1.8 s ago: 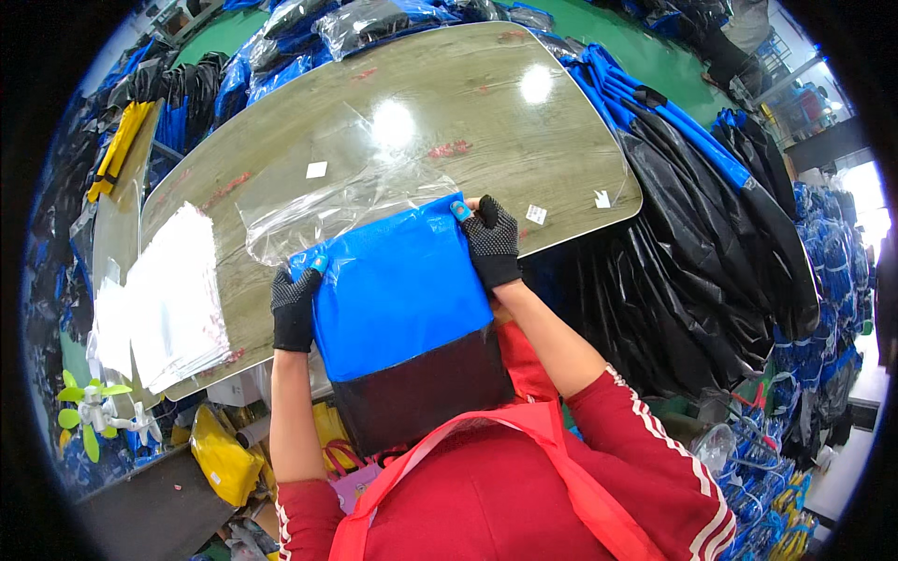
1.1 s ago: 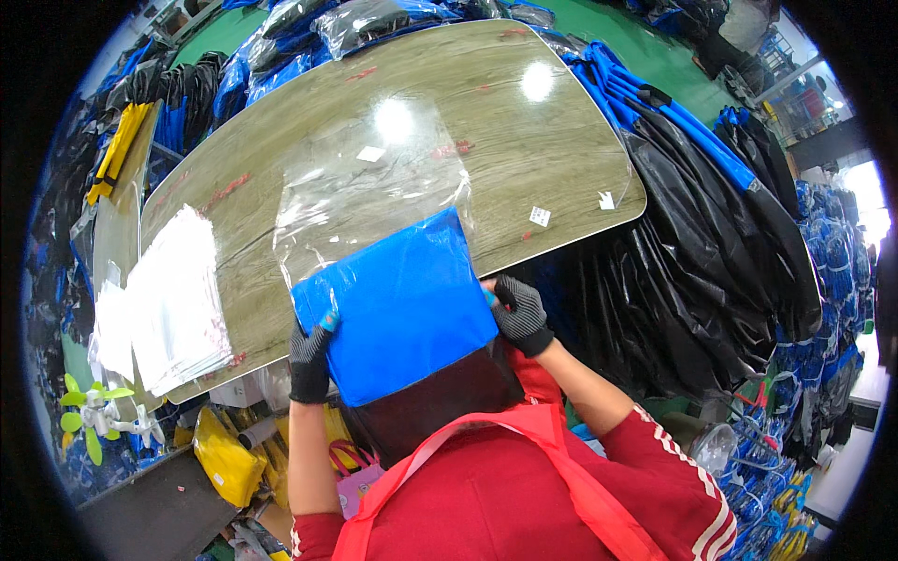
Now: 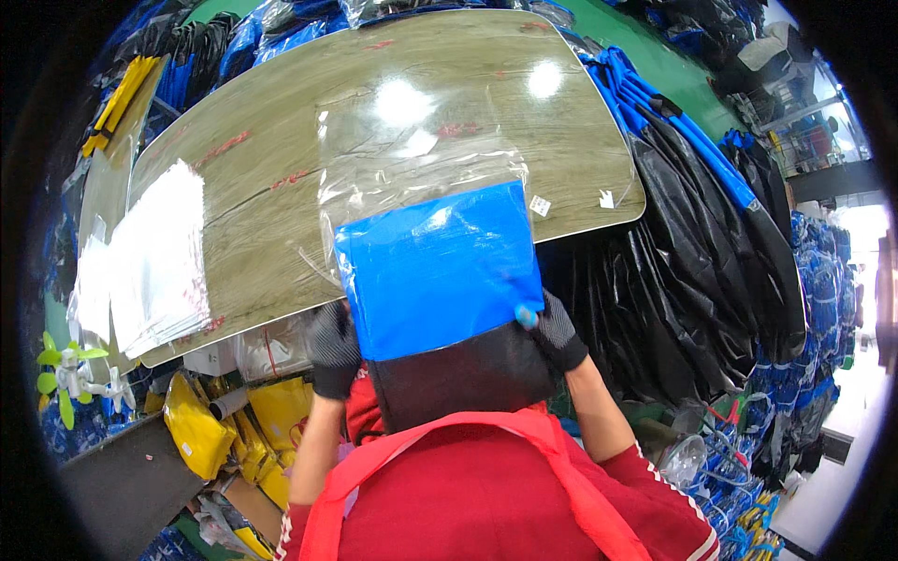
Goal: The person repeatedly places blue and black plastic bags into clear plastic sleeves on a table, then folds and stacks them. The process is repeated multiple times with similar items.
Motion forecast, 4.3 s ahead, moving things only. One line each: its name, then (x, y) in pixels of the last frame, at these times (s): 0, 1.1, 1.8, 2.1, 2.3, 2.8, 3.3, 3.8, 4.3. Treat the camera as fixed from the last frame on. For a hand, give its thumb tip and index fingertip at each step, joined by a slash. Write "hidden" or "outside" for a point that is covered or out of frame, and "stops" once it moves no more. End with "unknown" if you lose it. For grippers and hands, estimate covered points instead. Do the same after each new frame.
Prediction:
blue and black plastic bag: (446, 302) (439, 306) (437, 319) (435, 312) (429, 310) (445, 310) (454, 302) (428, 207) (464, 127)
clear plastic sleeve: (421, 189) (424, 210) (417, 225) (424, 243) (414, 254) (432, 252) (446, 255) (391, 191) (429, 113)
left hand: (344, 307)/(343, 299) (400, 369)/(397, 348) (396, 407)/(387, 372) (339, 323)/(356, 307) (354, 367)/(362, 340) (373, 340)/(374, 296) (400, 407)/(389, 354) (428, 312)/(429, 274) (532, 261)/(525, 205)
right hand: (511, 307)/(505, 290) (488, 365)/(489, 339) (495, 399)/(492, 363) (496, 327)/(493, 311) (493, 355)/(492, 311) (502, 308)/(496, 269) (512, 364)/(513, 313) (495, 278)/(529, 193) (565, 201)/(561, 174)

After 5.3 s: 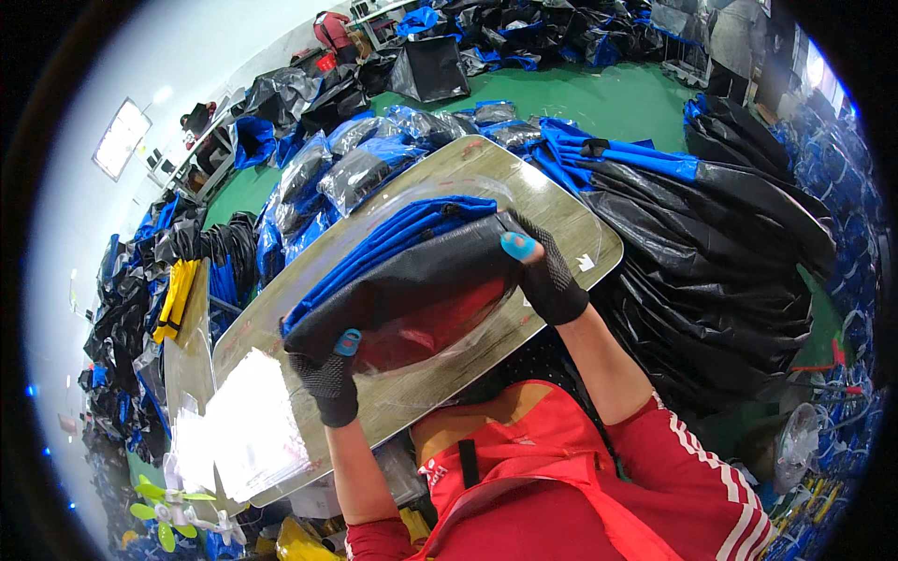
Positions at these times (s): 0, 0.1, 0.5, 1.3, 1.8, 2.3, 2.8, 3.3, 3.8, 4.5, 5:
blue and black plastic bag: (407, 280) (408, 287) (386, 296) (338, 321) (327, 290) (354, 331) (470, 395) (475, 402) (464, 402) (456, 401) (456, 401)
clear plastic sleeve: (407, 285) (410, 289) (398, 290) (362, 267) (364, 233) (380, 264) (463, 372) (469, 384) stops
left hand: (345, 334)/(301, 310) (334, 339)/(307, 312) (297, 335)/(302, 321) (230, 279)/(239, 267) (244, 297)/(238, 283) (248, 281)/(262, 281) (384, 352)/(393, 357) (386, 352)/(383, 364) (360, 333)/(374, 328) (362, 330)/(370, 325) (355, 337)/(368, 334)
right hand: (504, 241)/(482, 221) (495, 238)/(484, 216) (475, 213)/(462, 206) (409, 140)/(409, 147) (463, 144)/(449, 140) (443, 165)/(439, 149) (479, 283)/(474, 300) (463, 283)/(472, 291) (473, 248)/(472, 240) (370, 327)/(364, 316) (405, 236)/(409, 230)

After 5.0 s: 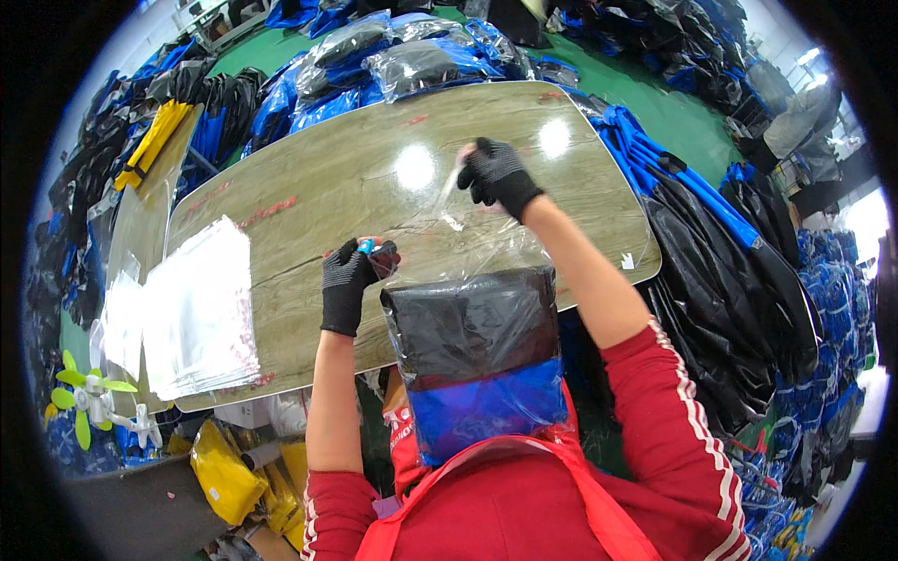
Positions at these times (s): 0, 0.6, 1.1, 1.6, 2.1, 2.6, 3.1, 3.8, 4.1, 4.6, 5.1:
blue and black plastic bag: (477, 362) (477, 362) (477, 362) (482, 353) (459, 357) (412, 83) (419, 68) stops
clear plastic sleeve: (473, 337) (456, 333) (451, 329) (470, 356) (445, 359) (400, 84) (419, 68) stops
blue and black plastic bag: hidden hidden hidden (738, 232) (738, 232) (764, 222) (644, 288) (419, 247) (434, 265) (439, 263) (426, 273)
left hand: (367, 240)/(380, 241) (339, 261)/(355, 254) (328, 264)/(342, 257) (355, 353)/(366, 339) (412, 341)/(361, 306) (387, 122)/(408, 121) (484, 184)/(480, 160) (206, 292)/(191, 288) (306, 265)/(289, 233) (506, 292)/(497, 237) (462, 307)/(430, 265)
right hand: (478, 150)/(482, 146) (561, 203)/(544, 203) (533, 199)/(526, 204) (572, 300)/(554, 292) (625, 221)/(618, 204) (776, 219)/(776, 213) (619, 466)/(614, 445) (641, 229)/(646, 231) (637, 206)/(663, 175) (597, 223)/(603, 211) (490, 58)/(498, 40)

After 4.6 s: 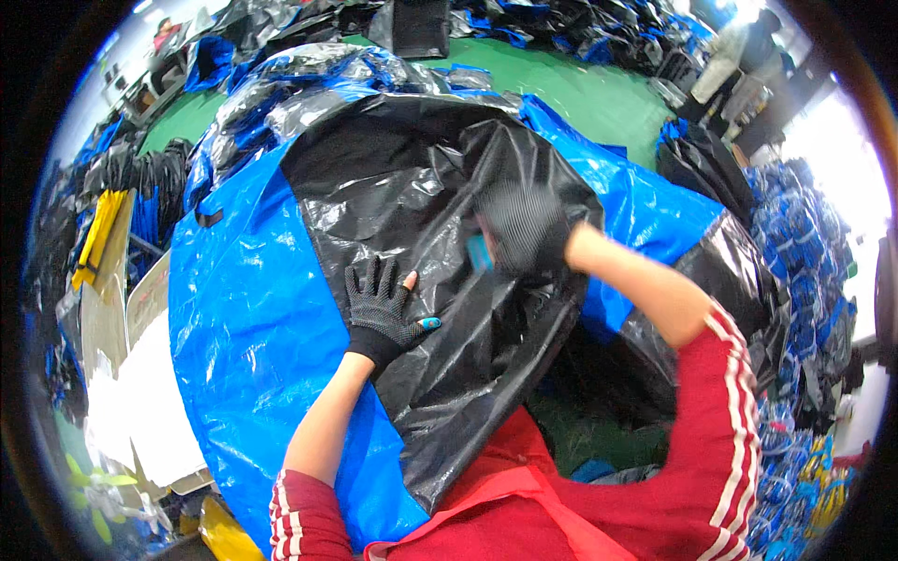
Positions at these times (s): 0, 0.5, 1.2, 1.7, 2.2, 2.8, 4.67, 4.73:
blue and black plastic bag: (368, 309) (357, 322) (388, 319) (381, 318) (383, 313) (392, 290) (399, 331) (398, 328)
left hand: (433, 326)/(411, 273) (393, 350)/(355, 315) (326, 390)/(308, 365) (390, 448)/(372, 400) (394, 354)/(380, 313) (407, 340)/(405, 304) (495, 311)/(495, 282) (496, 310)/(495, 281)
right hand: (507, 234)/(512, 219) (368, 91)/(373, 70) (522, 333)/(514, 308) (501, 338)/(483, 316) (461, 291)/(455, 247) (586, 198)/(589, 199) (462, 250)/(474, 235) (448, 263)/(459, 243)

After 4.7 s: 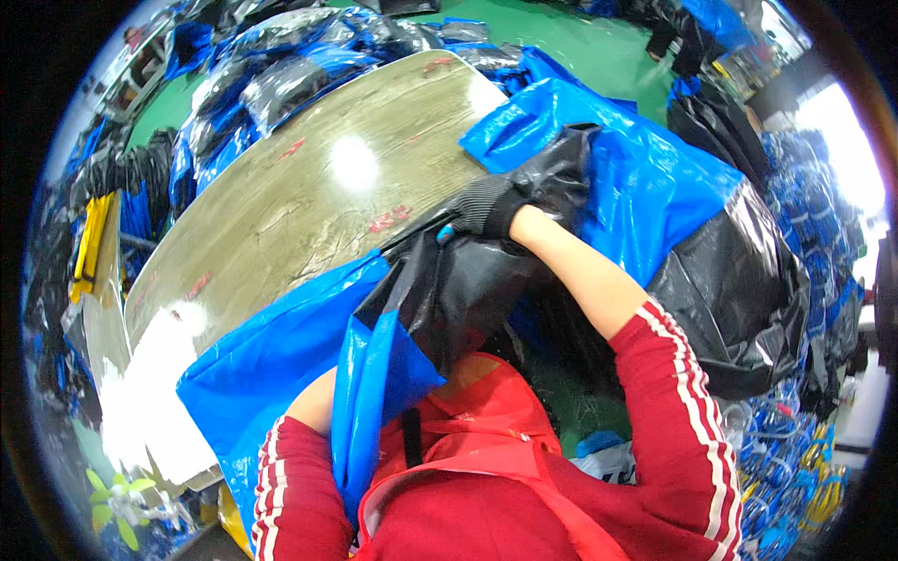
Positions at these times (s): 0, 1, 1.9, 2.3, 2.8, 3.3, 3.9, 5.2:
blue and black plastic bag: (393, 306) (372, 328) (379, 299) (380, 305) (406, 294) (333, 355) (332, 355) (395, 318)
left hand: (495, 287)/(494, 255) (208, 425)/(204, 429) (428, 338)/(406, 279) (419, 318)/(412, 265) (467, 310)/(422, 238) (446, 399)/(452, 363) (397, 328)/(378, 284) (445, 259)/(424, 225)
right hand: (440, 237)/(453, 213) (441, 231)/(476, 219) (525, 236)/(546, 228) (505, 245)/(507, 209) (558, 259)/(563, 245) (419, 380)/(376, 340) (394, 327)/(390, 284) (388, 411)/(375, 383)

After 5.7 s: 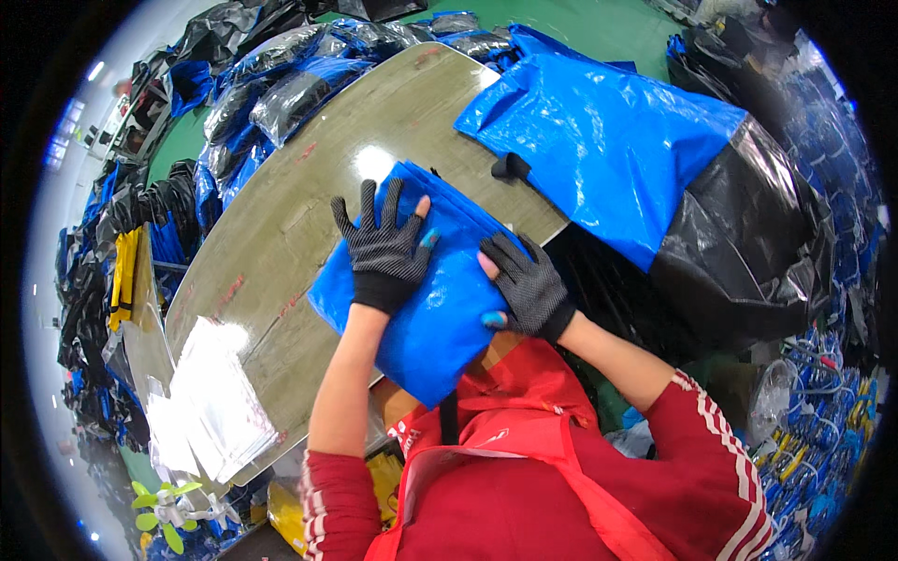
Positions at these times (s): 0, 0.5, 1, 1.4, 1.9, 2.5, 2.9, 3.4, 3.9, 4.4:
blue and black plastic bag: (421, 280) (455, 186) (436, 257) (442, 245) (460, 278) (462, 278) (463, 278) (437, 298) (413, 364) (398, 400)
clear plastic sleeve: hidden hidden (229, 396) (264, 342) (307, 322) (312, 321) (312, 320) (292, 334) (280, 345) (286, 340)
left hand: (440, 231)/(425, 196) (389, 284)/(377, 269) (226, 382)/(222, 382) (295, 342)/(291, 339) (352, 332)/(341, 333) (350, 324)/(341, 329) (354, 322)/(343, 323) (330, 318)/(330, 317) (319, 367)/(316, 364) (321, 390)/(318, 388)
right hand: (474, 315)/(470, 255) (527, 235)/(527, 212) (504, 240)/(494, 239) (515, 233)/(504, 218) (514, 232)/(502, 228) (516, 228)/(507, 232) (515, 228)/(507, 232) (487, 272)/(477, 263) (479, 331)/(476, 317) (376, 303)/(377, 305)

